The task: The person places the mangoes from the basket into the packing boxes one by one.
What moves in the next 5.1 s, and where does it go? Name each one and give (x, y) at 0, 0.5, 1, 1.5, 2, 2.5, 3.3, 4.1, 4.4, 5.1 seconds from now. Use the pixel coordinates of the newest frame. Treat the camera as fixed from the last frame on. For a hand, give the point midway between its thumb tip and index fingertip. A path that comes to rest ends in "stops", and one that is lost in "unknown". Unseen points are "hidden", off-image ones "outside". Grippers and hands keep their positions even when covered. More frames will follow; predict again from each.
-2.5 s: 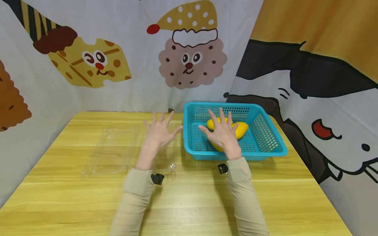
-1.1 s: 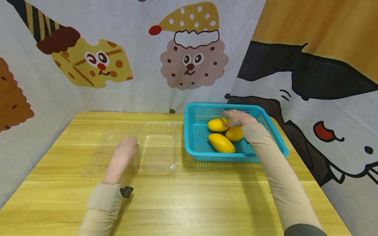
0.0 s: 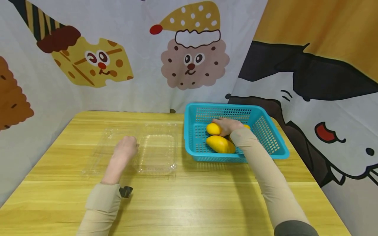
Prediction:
yellow mango: (219, 129) (218, 125) (210, 118) (198, 115) (173, 118) (154, 123) (153, 135) (151, 140) (157, 140) (157, 140)
right hand: (215, 129) (215, 126) (207, 120) (194, 118) (171, 120) (153, 123) (151, 133) (152, 134) (153, 130) (184, 114)

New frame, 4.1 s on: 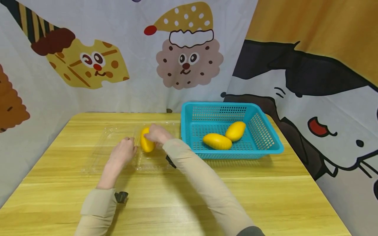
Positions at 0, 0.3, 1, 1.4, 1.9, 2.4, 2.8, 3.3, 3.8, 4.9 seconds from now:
yellow mango: (217, 142) (217, 142) (217, 142) (217, 142) (217, 142) (216, 142) (216, 141) (212, 136) (206, 128) (174, 123)
right hand: (148, 134) (150, 130) (180, 113) (200, 124) (212, 138) (212, 141) (211, 140) (206, 136) (198, 128) (166, 118)

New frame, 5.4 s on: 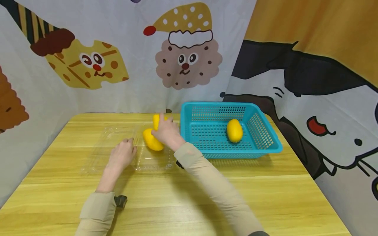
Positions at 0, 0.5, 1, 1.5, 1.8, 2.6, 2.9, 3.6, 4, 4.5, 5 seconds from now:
yellow mango: (161, 127) (161, 132) (162, 134) (163, 136) (163, 137) stops
right hand: (157, 122) (159, 124) (159, 126) (159, 129) (161, 130) (162, 117) (175, 107) (217, 108) (230, 116) (232, 122) (229, 125)

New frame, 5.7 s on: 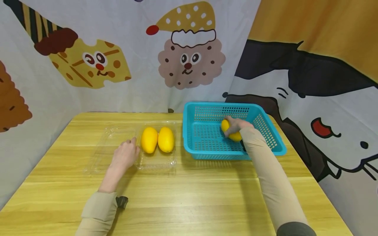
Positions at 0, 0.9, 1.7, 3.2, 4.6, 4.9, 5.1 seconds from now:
yellow mango: (232, 130) (216, 118) (177, 126) (154, 158) (151, 159) stops
left hand: (136, 143) (136, 143) (136, 144) (136, 144) (112, 141) (97, 150) (97, 153)
right hand: (227, 127) (212, 116) (176, 125) (151, 157) (175, 153) unknown

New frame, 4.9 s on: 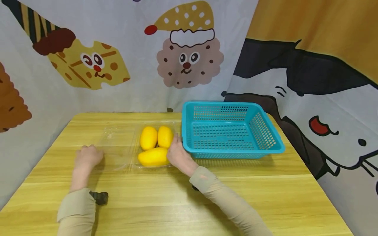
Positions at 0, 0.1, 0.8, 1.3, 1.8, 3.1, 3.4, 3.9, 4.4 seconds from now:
clear plastic clamshell box: (134, 147) (134, 147) (135, 143) (139, 139) (150, 138) (149, 144) stops
left hand: (96, 150) (97, 152) (85, 139) (98, 121) (124, 121) (136, 135) stops

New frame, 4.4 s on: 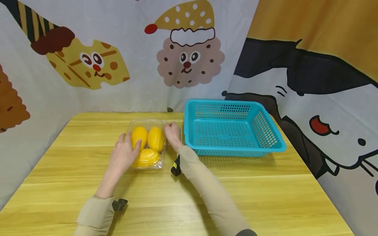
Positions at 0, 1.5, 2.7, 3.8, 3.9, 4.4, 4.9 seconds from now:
right hand: (167, 125) (166, 126) (168, 126) (163, 150) (163, 154) (159, 168) (159, 168)

